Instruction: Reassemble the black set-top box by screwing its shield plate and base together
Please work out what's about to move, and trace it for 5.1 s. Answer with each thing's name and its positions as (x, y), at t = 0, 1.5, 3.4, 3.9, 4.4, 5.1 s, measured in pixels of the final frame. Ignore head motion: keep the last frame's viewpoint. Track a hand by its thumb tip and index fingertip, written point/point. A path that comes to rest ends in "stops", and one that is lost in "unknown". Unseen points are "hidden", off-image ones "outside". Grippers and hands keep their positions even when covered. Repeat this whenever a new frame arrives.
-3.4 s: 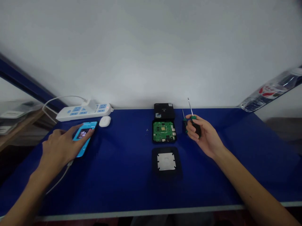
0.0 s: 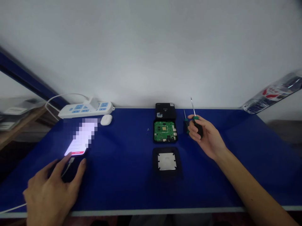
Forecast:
green and black screwdriver: (197, 122) (197, 120) (194, 125) (195, 125) (196, 126) (192, 134)
left hand: (84, 160)/(72, 151) (83, 140)/(68, 132) unknown
right hand: (194, 120)/(190, 119) (198, 117)/(191, 117) (202, 113)/(196, 121) (202, 113)/(195, 122) (203, 111)/(195, 123) (197, 106)/(186, 127)

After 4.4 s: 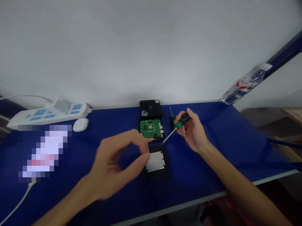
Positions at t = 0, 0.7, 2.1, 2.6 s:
green and black screwdriver: (180, 124) (176, 133) (175, 119) (181, 115)
left hand: (145, 161)/(145, 157) (152, 173)/(154, 155) (152, 170)/(157, 154) (152, 169)/(157, 153)
right hand: (186, 108)/(179, 121) (178, 103)/(170, 127) (173, 111)/(171, 113) (179, 110)/(174, 111)

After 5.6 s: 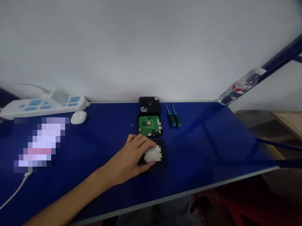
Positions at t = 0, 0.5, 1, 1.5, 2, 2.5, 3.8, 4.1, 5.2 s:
silver metal shield plate: (153, 154) (152, 155) (151, 154) (146, 144) (145, 141) (145, 133) (147, 130) (148, 131) (145, 135)
left hand: (152, 162)/(157, 150) (151, 161)/(156, 147) (145, 163)/(151, 150) (141, 153)/(140, 146) (139, 148)/(141, 136) (139, 135)/(140, 122) (139, 135)/(143, 124) (140, 138)/(143, 125) (145, 153)/(145, 125)

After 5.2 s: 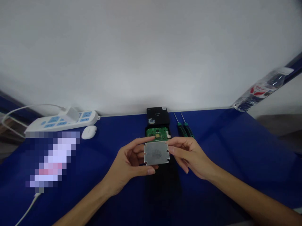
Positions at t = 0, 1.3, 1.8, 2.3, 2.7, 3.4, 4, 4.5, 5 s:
silver metal shield plate: (157, 153) (157, 152) (157, 152) (157, 156) (155, 158) (150, 159) (153, 165) (160, 141) (160, 147)
left hand: (157, 173)/(155, 139) (158, 168)/(156, 142) (158, 169)/(155, 140) (159, 174)/(158, 144) (160, 175)/(158, 145) (159, 171)/(159, 145) (160, 174)/(164, 148) (148, 145)/(155, 145) (152, 150)/(157, 157)
right hand: (166, 148)/(162, 148) (168, 146)/(162, 147) (167, 146)/(163, 147) (167, 148)/(164, 149) (165, 150)/(162, 153) (166, 148)/(161, 154) (161, 159)/(159, 164) (170, 138)/(165, 140) (169, 141)/(164, 143)

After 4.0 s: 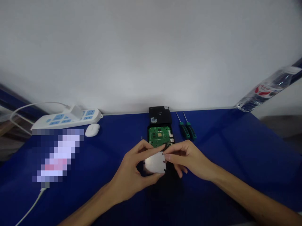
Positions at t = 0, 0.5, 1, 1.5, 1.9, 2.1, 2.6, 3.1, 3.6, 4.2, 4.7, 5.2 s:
silver metal shield plate: (155, 163) (162, 139) (163, 145) (163, 146) (162, 147) (162, 146) (163, 147) (163, 146) (160, 153) stops
left hand: (162, 172)/(166, 147) (151, 143)/(157, 143) (154, 147)/(160, 155) (154, 150)/(160, 155) (154, 149)/(161, 154) (154, 149)/(161, 153) (154, 149)/(160, 155) (153, 150)/(159, 153) (160, 174)/(156, 138) (162, 169)/(158, 142) (161, 166)/(158, 141) (161, 166)/(158, 141)
right hand: (163, 157)/(162, 162) (172, 137)/(168, 139) (172, 139)/(166, 142) (172, 140)/(168, 145) (172, 141)/(168, 143) (172, 141)/(167, 144) (172, 141)/(167, 143) (172, 140)/(167, 142) (170, 146)/(166, 149) stops

